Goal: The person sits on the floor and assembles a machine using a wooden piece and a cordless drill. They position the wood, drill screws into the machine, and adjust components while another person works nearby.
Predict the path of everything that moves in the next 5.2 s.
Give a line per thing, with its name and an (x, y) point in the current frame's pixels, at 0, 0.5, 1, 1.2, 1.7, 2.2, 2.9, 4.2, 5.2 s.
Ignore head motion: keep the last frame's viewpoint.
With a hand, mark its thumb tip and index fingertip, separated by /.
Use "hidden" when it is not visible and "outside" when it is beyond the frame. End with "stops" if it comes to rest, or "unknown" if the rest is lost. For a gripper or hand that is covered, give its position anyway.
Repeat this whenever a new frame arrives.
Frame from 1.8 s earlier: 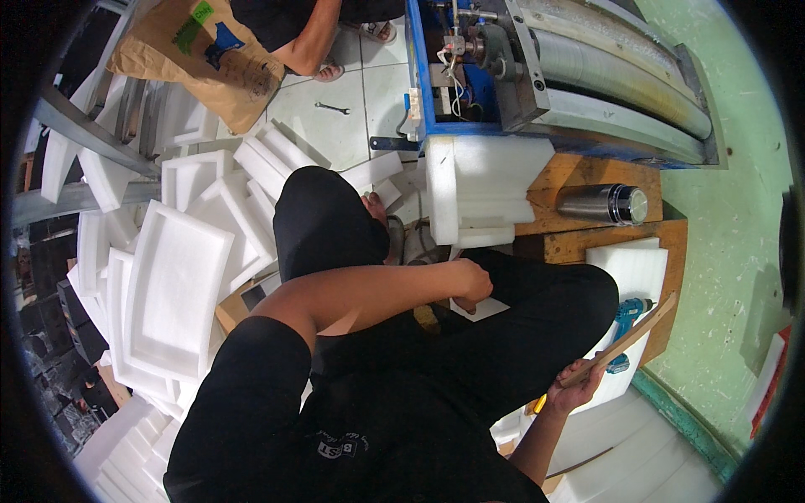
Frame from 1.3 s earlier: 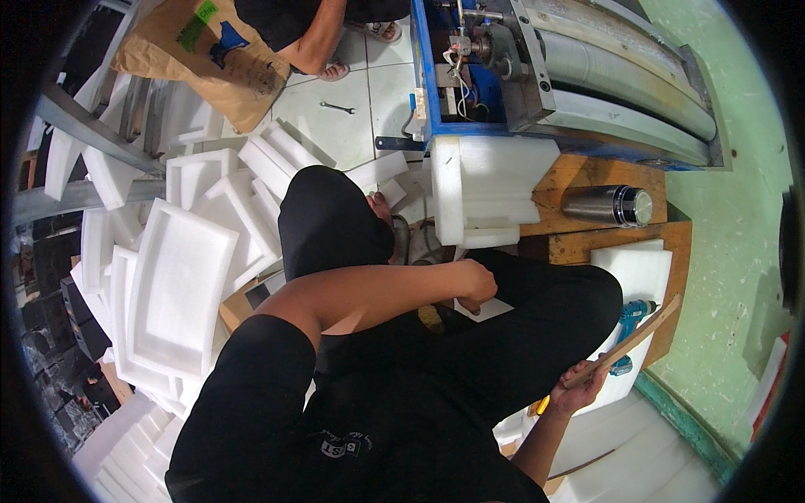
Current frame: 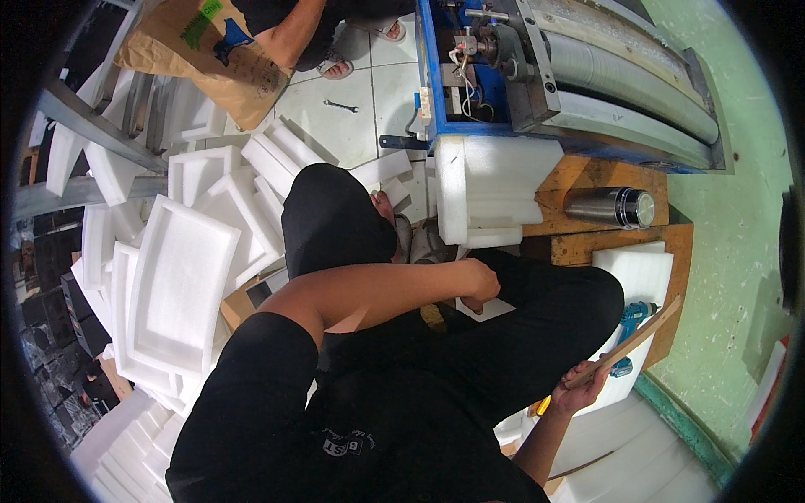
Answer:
flat wooden strip: (628, 345) (628, 345) (628, 345) (628, 346) (627, 341) (628, 338) (627, 341) (615, 332) (613, 215)
left hand: (475, 315)/(471, 298) (475, 316)/(473, 298) (475, 315)/(472, 298) (484, 336)/(481, 316) (376, 83)/(377, 92) (422, 102)/(405, 109) (385, 94)/(373, 99) (435, 285)/(429, 266) (419, 290)/(416, 271)
right hand: (607, 370)/(599, 356) (606, 370)/(600, 356) (606, 370)/(600, 355) (606, 370)/(601, 355) (608, 365)/(602, 351) (609, 363)/(603, 349) (609, 365)/(602, 350) (590, 351)/(589, 342) (616, 231)/(614, 233)

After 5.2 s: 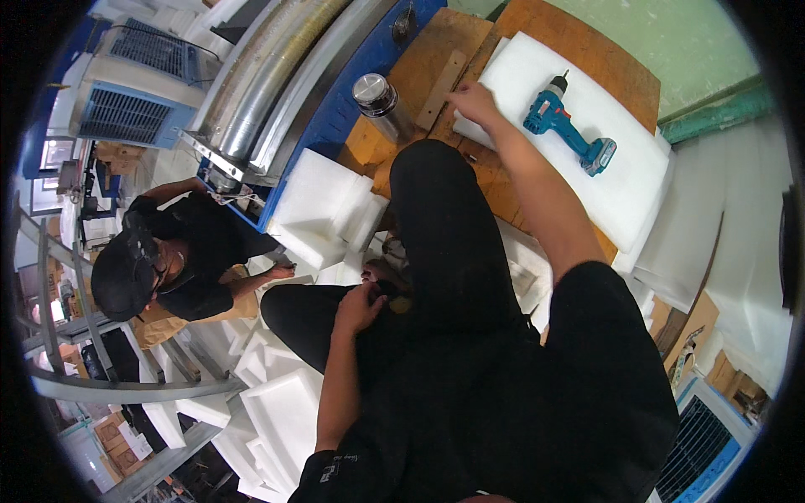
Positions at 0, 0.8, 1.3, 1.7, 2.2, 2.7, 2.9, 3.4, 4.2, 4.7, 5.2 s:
teal cordless drill: (567, 130) (566, 108) (559, 117) (559, 117) (559, 117) (559, 117) (559, 117) (559, 117) (566, 94) (559, 101) (551, 96)
yellow utility knife: (591, 258) (591, 258) (594, 248) (515, 178) (506, 152) (494, 120) (487, 105) (327, 218) (335, 210) stops
left hand: (384, 299)/(374, 290) (389, 291)/(385, 280) (397, 268)/(393, 259) (395, 263)/(392, 252) (366, 312)/(361, 301) (395, 304)/(390, 292) (396, 300)/(391, 291) (390, 304)/(382, 292) (397, 282)/(396, 271) (396, 276)/(387, 284) (470, 255)/(455, 260)
right hand: (449, 96)/(459, 96) (564, 121)/(561, 90) (586, 257)/(599, 250) (532, 170)/(535, 167) (516, 182)/(519, 172) (536, 178)/(537, 176) (489, 120)/(493, 91) (334, 213)/(319, 202) (565, 112)/(565, 87) (557, 114)/(563, 97) (559, 114)/(555, 94)

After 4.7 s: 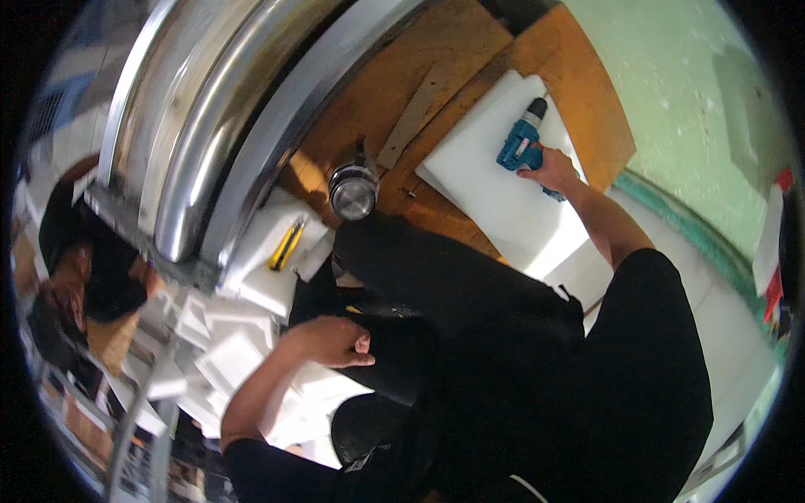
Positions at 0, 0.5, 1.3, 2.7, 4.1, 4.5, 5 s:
teal cordless drill: (531, 156) (526, 141) (667, 16) hidden hidden hidden hidden
left hand: (370, 363)/(357, 354) (416, 338)/(405, 335) (403, 337)/(384, 341) (427, 222)/(408, 220) stops
right hand: (523, 176)/(536, 152) (524, 168)/(531, 137) (644, 8)/outside unknown

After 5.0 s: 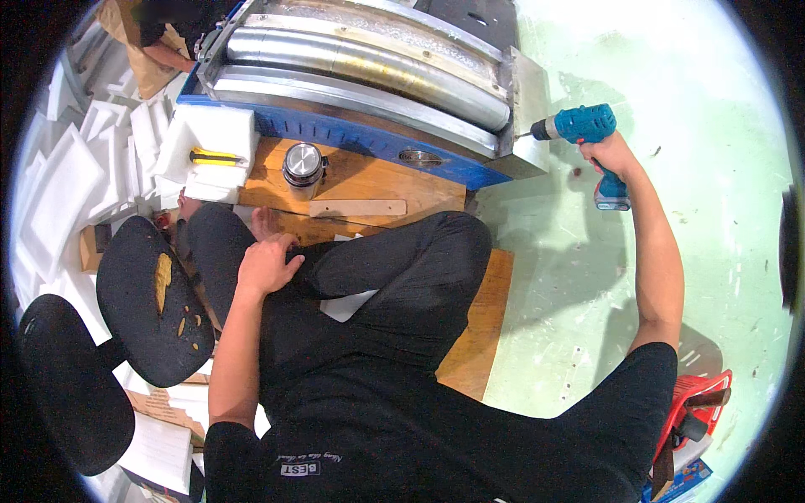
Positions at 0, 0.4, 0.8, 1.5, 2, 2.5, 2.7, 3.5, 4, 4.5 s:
teal cordless drill: (596, 143) (606, 142) (584, 110) (586, 107) (585, 94) (585, 96) (589, 106) (573, 210) (555, 232) (551, 214)
right hand: (586, 153)/(586, 149) (594, 149)/(593, 141) (572, 111)/(573, 108) (572, 109)/(573, 106) (573, 99)/(573, 94) (573, 101)/(572, 95) (576, 108)/(576, 103) (560, 210)/(564, 204) (556, 225)/(557, 205) (542, 217)/(555, 200)

